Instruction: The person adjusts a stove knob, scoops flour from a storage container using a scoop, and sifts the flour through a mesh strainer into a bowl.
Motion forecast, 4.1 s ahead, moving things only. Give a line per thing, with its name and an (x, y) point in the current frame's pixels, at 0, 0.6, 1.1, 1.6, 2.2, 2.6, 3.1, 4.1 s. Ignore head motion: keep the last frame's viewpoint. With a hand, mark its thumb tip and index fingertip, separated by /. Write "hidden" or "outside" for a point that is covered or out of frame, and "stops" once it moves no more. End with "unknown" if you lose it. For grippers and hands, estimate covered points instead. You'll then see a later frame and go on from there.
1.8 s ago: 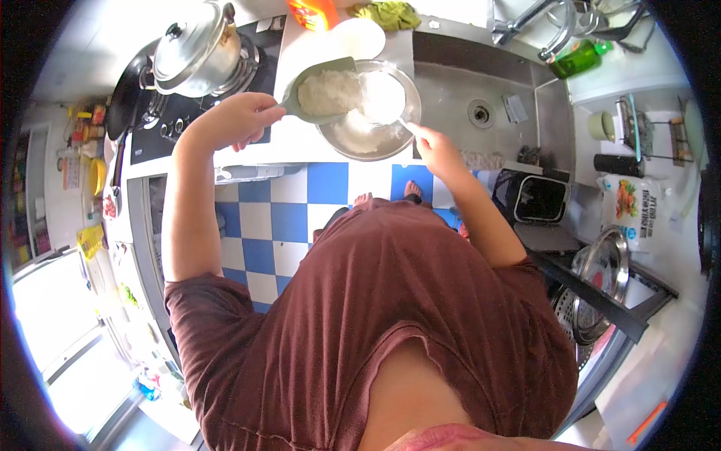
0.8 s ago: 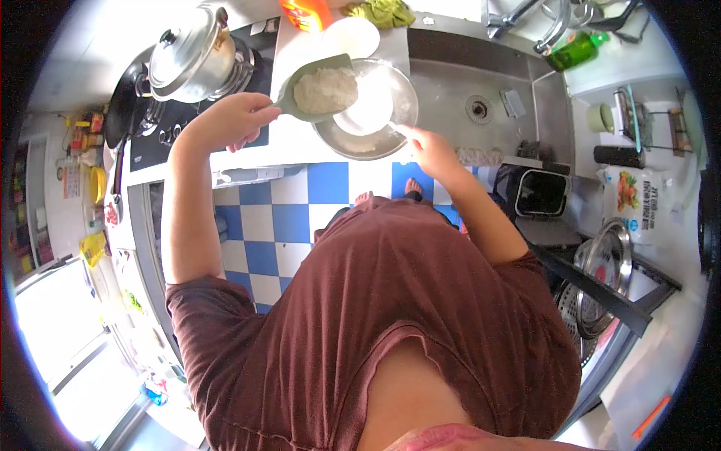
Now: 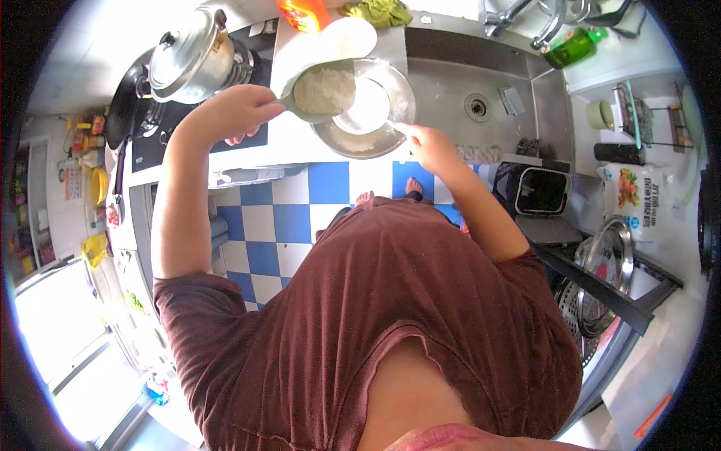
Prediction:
green plastic scoop: (320, 90) (338, 85) (338, 86) (334, 74) (322, 76) (310, 89) (311, 95) (308, 98)
metal mesh strainer: (360, 106) (362, 101) (361, 100) (363, 92) (365, 91) (368, 91) (363, 94) (360, 93)
left hand: (281, 107)/(265, 120) (306, 90)/(286, 95) (310, 95)/(290, 90) (307, 100)/(289, 96) (289, 112)/(273, 110) (292, 134)/(285, 135) (296, 140)/(290, 140) (294, 144)/(290, 145)

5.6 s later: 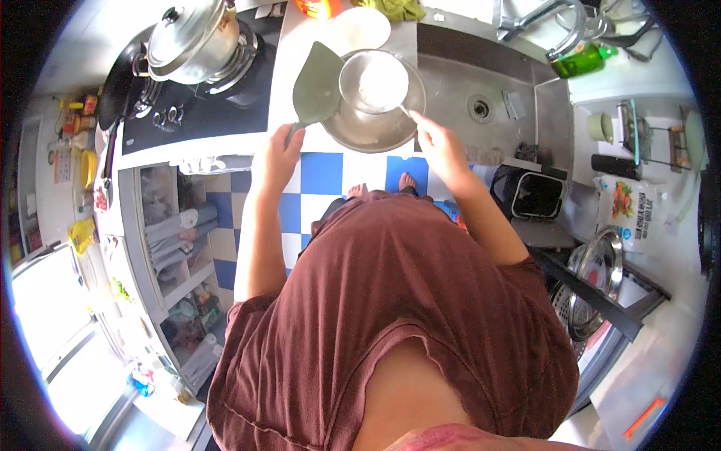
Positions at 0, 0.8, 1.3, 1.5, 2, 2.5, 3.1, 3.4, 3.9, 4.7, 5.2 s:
green plastic scoop: (317, 86) (318, 85) (310, 82) (308, 82) (309, 82) (309, 80) (306, 78) (305, 77) (303, 73) (303, 72) (311, 82)
metal mesh strainer: (374, 82) (373, 86) (371, 94) (376, 88) (375, 87) (374, 77) (374, 68) (375, 65) (379, 59) (381, 57) (377, 74)
right hand: (418, 133)/(411, 115) (422, 132)/(413, 112) (423, 139)/(414, 118) (423, 141)/(414, 119) (425, 137)/(415, 115) (432, 131)/(423, 108) (436, 130)/(426, 104) (439, 132)/(429, 103) (450, 138)/(439, 101) (456, 140)/(447, 101) (434, 132)/(425, 109)

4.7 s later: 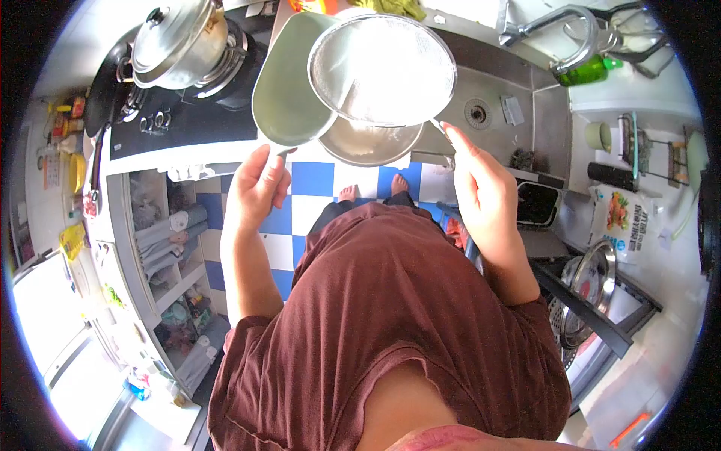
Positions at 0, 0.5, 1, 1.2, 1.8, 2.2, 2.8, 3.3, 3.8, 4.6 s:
green plastic scoop: (294, 83) (303, 93) (306, 95) (305, 95) (310, 92) (321, 86) (327, 82) (426, 76) (466, 102) (461, 99)
metal mesh strainer: (382, 71) (375, 85) (372, 96) (374, 96) (389, 86) (399, 81) (411, 81) (532, 149) (541, 207) (550, 202)
left hand: (278, 155)/(291, 151) (285, 152)/(289, 157) (290, 150)/(292, 158) (289, 151)/(292, 158) (292, 148)/(295, 155) (300, 147)/(304, 152) (304, 140)/(306, 147) (382, 112)/(383, 117) (425, 121)/(419, 126) (421, 120)/(417, 124)
right hand: (459, 165)/(452, 125) (433, 150)/(425, 124) (429, 150)/(421, 130) (430, 150)/(422, 130) (446, 153)/(440, 126) (458, 156)/(452, 128) (455, 151)/(452, 127) (505, 206)/(511, 189) (514, 229)/(523, 225) (520, 220)/(529, 217)

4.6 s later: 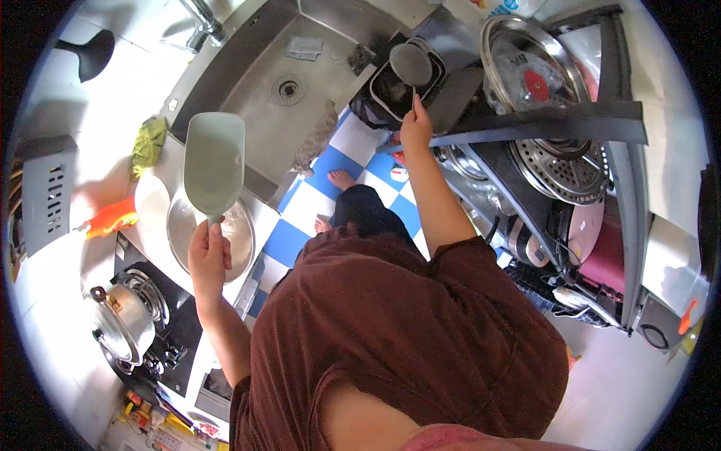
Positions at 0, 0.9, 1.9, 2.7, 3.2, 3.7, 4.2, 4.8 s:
green plastic scoop: (215, 163) (156, 252) (171, 273) (108, 230) (119, 197) (130, 166) (133, 164) (135, 161)
metal mesh strainer: (410, 64) (192, 127) (158, 175) (183, 189) (201, 170) (192, 151) (196, 150) (202, 147)
left hand: (214, 223)/(224, 219) (191, 298)/(201, 283) (208, 316)/(215, 299) (165, 272)/(164, 247) (181, 230)/(179, 218) (194, 193)/(193, 194) (200, 192)/(197, 194) (202, 189)/(199, 190)
right hand: (409, 111)/(414, 96) (274, 166)/(250, 154) (242, 192)/(220, 191) (263, 194)/(239, 199) (274, 177)/(253, 173) (255, 147)/(220, 116) (250, 139)/(204, 114) (257, 141)/(224, 122)

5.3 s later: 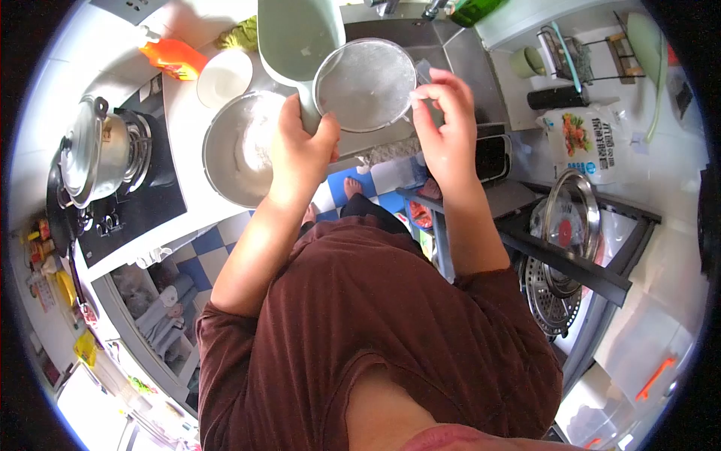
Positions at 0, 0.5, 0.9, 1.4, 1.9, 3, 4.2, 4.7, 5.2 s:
green plastic scoop: (300, 33) (293, 27) (260, 42) (244, 75) (279, 29) (217, 67) (144, 197) (151, 193) (246, 123)
metal mesh strainer: (365, 86) (361, 74) (417, 48) (387, 39) (399, 41) (362, 75) (261, 151) (254, 144) (253, 151)
left hand: (332, 116)/(322, 114) (329, 102)/(318, 100) (293, 99)/(292, 103) (270, 142)/(272, 139) (304, 107)/(304, 103) (243, 137)/(244, 134) (170, 245)/(179, 236) (177, 242)/(187, 233) (289, 207)/(296, 188)
right hand: (415, 105)/(417, 91) (414, 119)/(411, 98) (442, 102)/(437, 93) (422, 103)/(413, 90) (435, 112)/(423, 99) (408, 117)/(398, 106) (300, 154)/(292, 146) (298, 154)/(292, 147) (282, 217)/(289, 183)

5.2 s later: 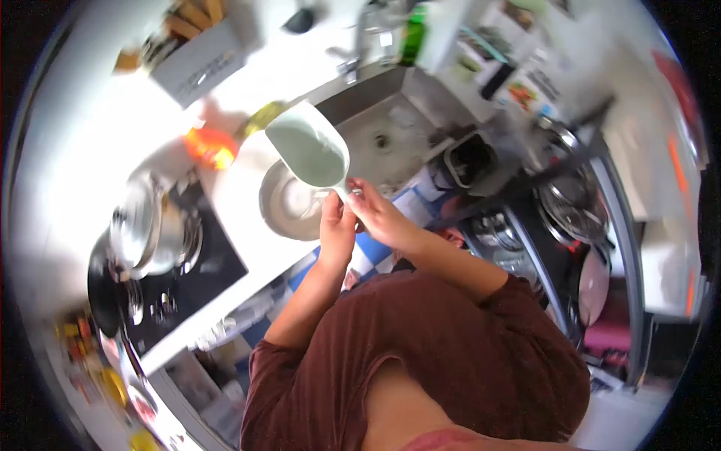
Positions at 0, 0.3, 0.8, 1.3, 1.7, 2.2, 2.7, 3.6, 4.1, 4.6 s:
green plastic scoop: (310, 147) (476, 133) (570, 192) (657, 333) hidden (691, 252) (688, 239) hidden hidden hidden
left hand: (352, 199)/(353, 187) (472, 210)/(470, 197) (659, 336)/(668, 336) unknown
right hand: (353, 196)/(347, 183) (485, 190)/(490, 170) (556, 245)/(557, 228) (643, 384)/(650, 368) unknown

